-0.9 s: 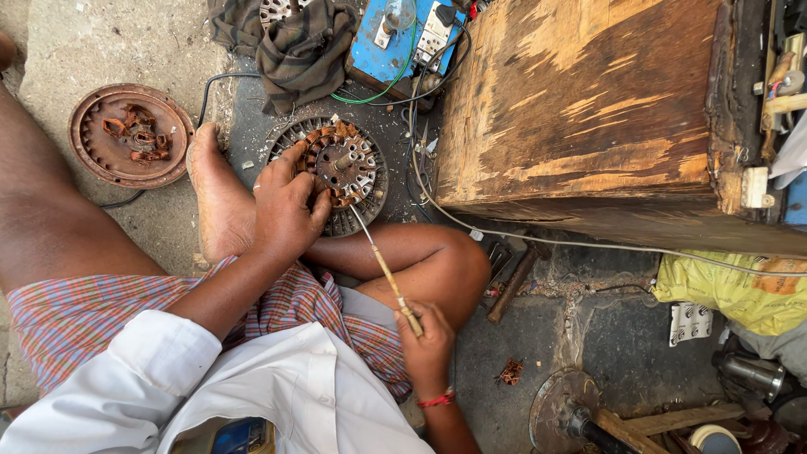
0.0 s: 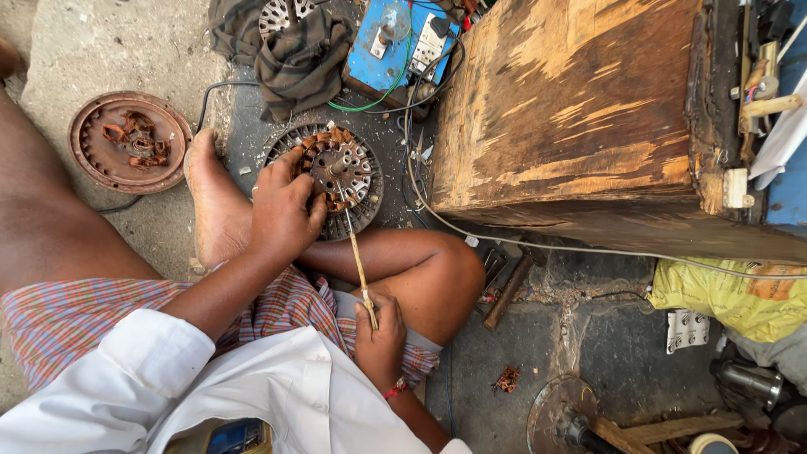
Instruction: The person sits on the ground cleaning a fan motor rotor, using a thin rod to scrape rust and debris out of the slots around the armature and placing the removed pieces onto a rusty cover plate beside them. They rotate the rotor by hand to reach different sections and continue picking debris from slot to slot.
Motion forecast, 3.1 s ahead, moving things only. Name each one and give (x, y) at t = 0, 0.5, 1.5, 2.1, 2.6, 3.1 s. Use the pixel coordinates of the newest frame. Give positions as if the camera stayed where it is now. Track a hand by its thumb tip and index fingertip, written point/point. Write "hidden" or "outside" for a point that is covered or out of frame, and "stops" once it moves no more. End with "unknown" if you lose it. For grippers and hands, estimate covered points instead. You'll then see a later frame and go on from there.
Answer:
thin scraping rod with yellowish handle: (357, 256) (364, 247) (366, 247) (375, 232) (398, 227) (448, 235)
left hand: (322, 200)/(314, 190) (317, 194)/(309, 184) (330, 218)/(335, 132) (332, 212)/(338, 135) (338, 217)/(327, 129) (354, 203)/(339, 186)
right hand: (359, 305)/(369, 296) (378, 296)/(383, 289) (375, 292)/(384, 282) (402, 277)/(404, 267) (420, 258)/(426, 247) (465, 286)/(472, 272)

